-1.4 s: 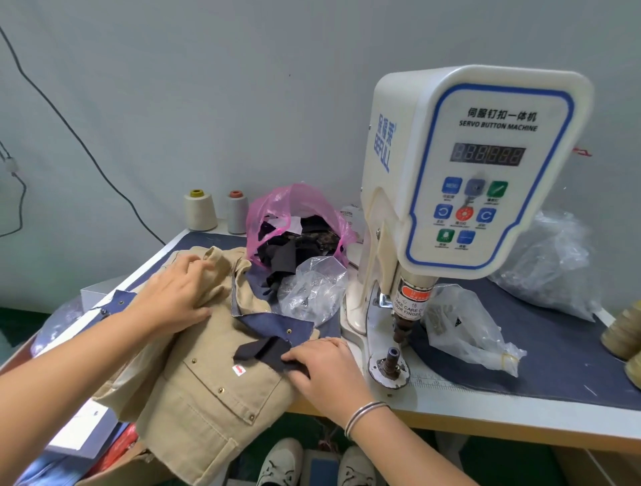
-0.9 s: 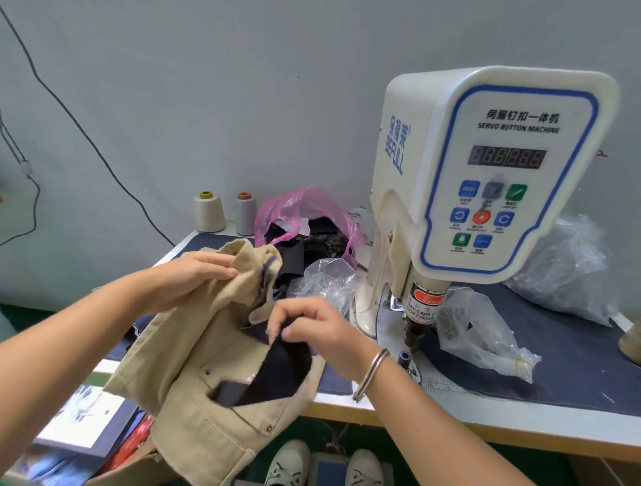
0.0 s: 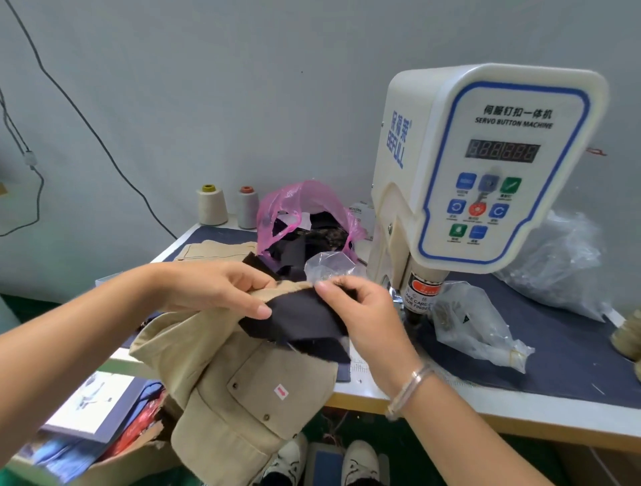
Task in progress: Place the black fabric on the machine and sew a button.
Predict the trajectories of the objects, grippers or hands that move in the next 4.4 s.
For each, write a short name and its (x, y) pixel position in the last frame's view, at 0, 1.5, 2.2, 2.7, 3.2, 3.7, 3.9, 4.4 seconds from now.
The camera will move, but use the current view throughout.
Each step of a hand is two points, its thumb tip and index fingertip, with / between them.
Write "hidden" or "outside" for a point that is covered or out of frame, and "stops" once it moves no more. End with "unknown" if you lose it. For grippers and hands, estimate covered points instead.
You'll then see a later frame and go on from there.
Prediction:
khaki shorts with navy waistband: (235, 381) (387, 441) (383, 436) (385, 432) (381, 440) (371, 441) stops
black fabric strip: (298, 321) (397, 358) (401, 348) (404, 348) (398, 363) (374, 361) stops
left hand: (270, 317)/(258, 314) (360, 352)/(345, 350) (366, 340)/(361, 332) (365, 338)/(361, 328) (357, 346)/(361, 342) (331, 342)/(343, 345) (334, 342)/(345, 347) (337, 339)/(343, 348)
right hand: (314, 282)/(306, 293) (425, 349)/(417, 359) (433, 338)/(443, 331) (440, 341)/(452, 335) (426, 360)/(433, 351) (458, 315)/(457, 315) (458, 311)/(457, 311) (460, 310)/(456, 314)

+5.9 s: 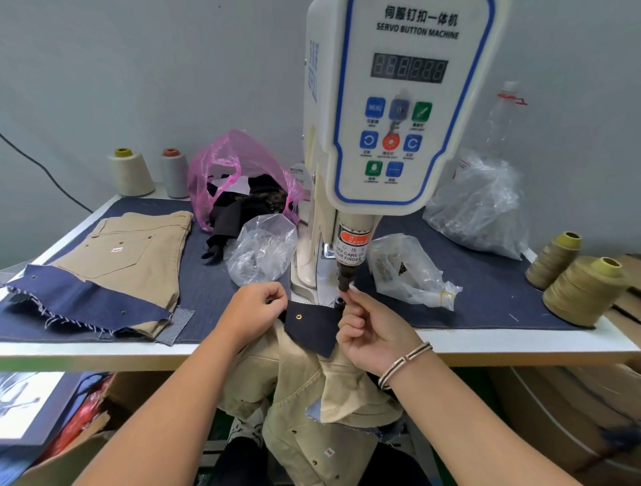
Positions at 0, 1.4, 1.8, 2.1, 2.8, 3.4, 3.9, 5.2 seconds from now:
khaki shorts with navy waistband: (311, 396) (294, 396) (287, 396) (282, 395) (286, 391) (298, 400) (297, 403) (271, 398)
black fabric strip: (312, 326) (303, 337) (296, 338) (299, 341) (300, 340) (310, 336) (311, 336) (325, 349)
left hand: (279, 302)/(283, 311) (278, 302)/(268, 309) (278, 302)/(267, 311) (278, 302)/(266, 314) (278, 305)/(268, 314) (275, 304)/(275, 311) (275, 305)/(276, 310) (307, 321)/(294, 299)
right hand: (341, 287)/(337, 292) (268, 260)/(261, 267) (260, 254)/(254, 256) (259, 259)/(256, 263) (265, 249)/(262, 252) (351, 294)/(353, 299) (340, 290)/(350, 296) (294, 316)/(303, 327)

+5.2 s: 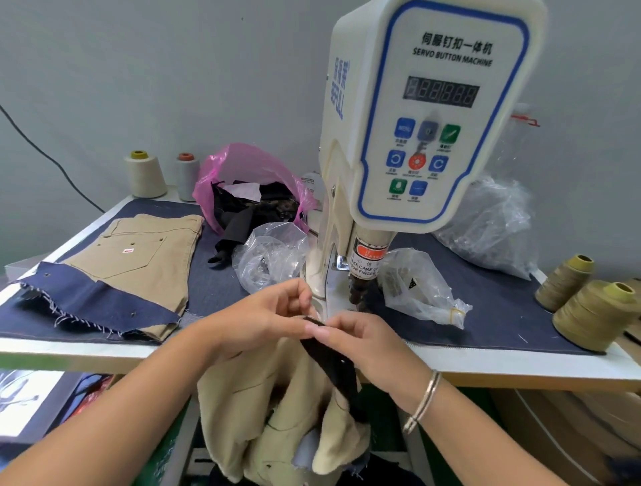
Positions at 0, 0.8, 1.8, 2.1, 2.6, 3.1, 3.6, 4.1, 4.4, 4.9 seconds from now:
khaki shorts with navy waistband: (280, 411) (340, 391) (346, 375) (342, 380) (348, 388) (338, 395) (242, 381) (227, 378) (229, 386) (227, 383)
black fabric strip: (335, 363) (419, 333) (398, 332) (398, 334) (397, 335) (379, 354) (256, 285) hidden hidden hidden
black fabric patch: hidden hidden (232, 187) (239, 211) (265, 244) (256, 250) (269, 235) (272, 252) (286, 267) (281, 261)
ragged black fabric scrap: hidden hidden (215, 229) (188, 237) (241, 299) (218, 294) (210, 288) (201, 308) (211, 328) (170, 264)
left hand: (318, 334)/(306, 310) (298, 306)/(297, 317) (210, 187)/(219, 181) (235, 193)/(247, 192) (252, 233)/(265, 239) (258, 243)/(260, 253) (251, 236)/(264, 238) (245, 258)/(250, 274) (252, 272)/(270, 280) (162, 219)/(161, 225)
right hand: (306, 328)/(314, 339) (385, 314)/(381, 315) (378, 311)/(371, 312) (378, 310)/(370, 312) (376, 309)/(370, 314) (355, 333)/(371, 349) (243, 243)/(233, 260) (264, 266)/(256, 273) (270, 280)/(260, 276) (273, 275)/(265, 273)

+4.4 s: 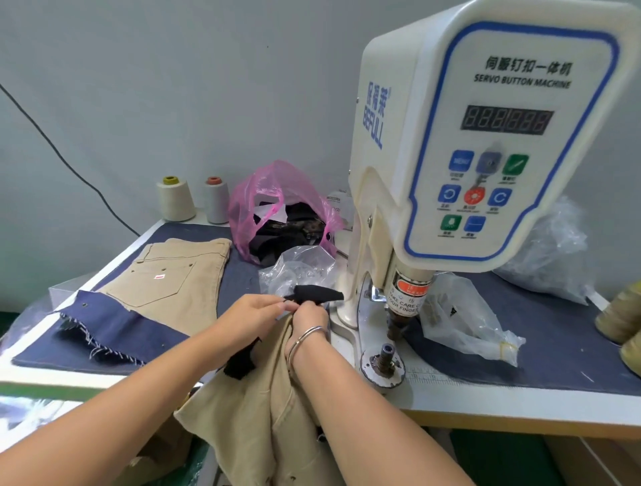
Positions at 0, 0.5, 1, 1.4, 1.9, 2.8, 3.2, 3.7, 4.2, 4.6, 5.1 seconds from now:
khaki shorts with navy waistband: (258, 421) (257, 420) (254, 393) (265, 377) (286, 437) (306, 483) outside outside (376, 463) stops
black fabric strip: hidden hidden (302, 319) (299, 320) (320, 329) hidden hidden hidden hidden hidden hidden
black fabric patch: (316, 294) (310, 287) (315, 289) (312, 285) (337, 290) (317, 393) (354, 394) (391, 396) (400, 356) (391, 376) (393, 365)
ragged black fabric scrap: (240, 361) (200, 295) (281, 213) (283, 233) hidden hidden hidden hidden hidden hidden hidden
left hand: (282, 300)/(300, 309) (192, 249)/(192, 256) (276, 210)/(283, 191) (266, 221)/(277, 202) (262, 384)/(251, 382) (347, 341)/(325, 364) (312, 378)/(332, 374) (352, 392)/(365, 384) (385, 358)/(369, 372) (409, 359)/(372, 365) (356, 370)/(347, 370)
right hand: (298, 306)/(288, 302) (302, 302)/(294, 300) (302, 298)/(293, 304) (301, 295)/(289, 305) (321, 298)/(309, 295) (317, 380)/(344, 386) (356, 380)/(353, 360) (402, 385)/(398, 387) (395, 348)/(385, 349) (386, 358)/(385, 358) (408, 342)/(399, 346)

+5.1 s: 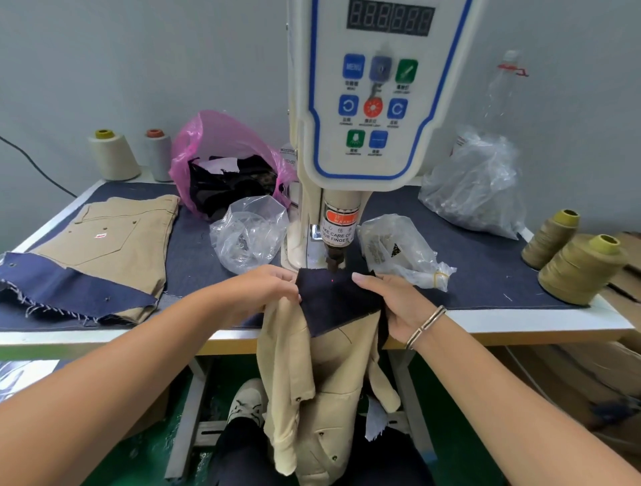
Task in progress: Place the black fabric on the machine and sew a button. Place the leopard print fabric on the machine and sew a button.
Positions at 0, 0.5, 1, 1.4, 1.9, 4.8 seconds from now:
khaki shorts with navy waistband: (320, 381) (319, 378) (319, 377) (320, 393) (262, 364) (117, 221)
black fabric patch: (335, 299) (336, 294) (334, 293) (337, 327) (219, 180) (165, 300)
left hand: (300, 304)/(295, 308) (301, 295)/(305, 292) (296, 295)/(301, 289) (299, 315)/(301, 304) (126, 235)/(206, 220) (1, 115)/(39, 82)
right hand: (349, 277)/(340, 281) (347, 274)/(339, 275) (347, 274)/(336, 276) (340, 311)/(331, 312) (198, 172)/(187, 177) (73, 196)/outside

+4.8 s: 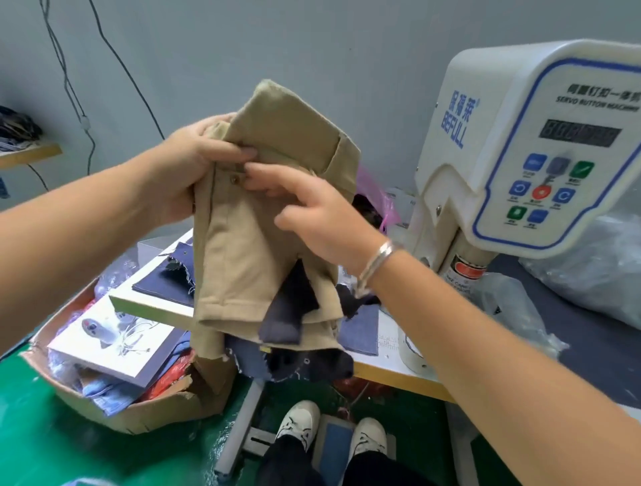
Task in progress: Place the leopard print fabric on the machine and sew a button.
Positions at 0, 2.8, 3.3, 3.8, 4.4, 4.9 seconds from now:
khaki shorts with navy waistband: (270, 235) (221, 269) stops
black fabric strip: (351, 301) (193, 242) (193, 242) (193, 242) (193, 242) hidden
black fabric patch: (288, 306) (241, 254) (241, 254) (241, 254) (241, 254) hidden
plain khaki shorts: hidden hidden hidden hidden (340, 324) (275, 241)

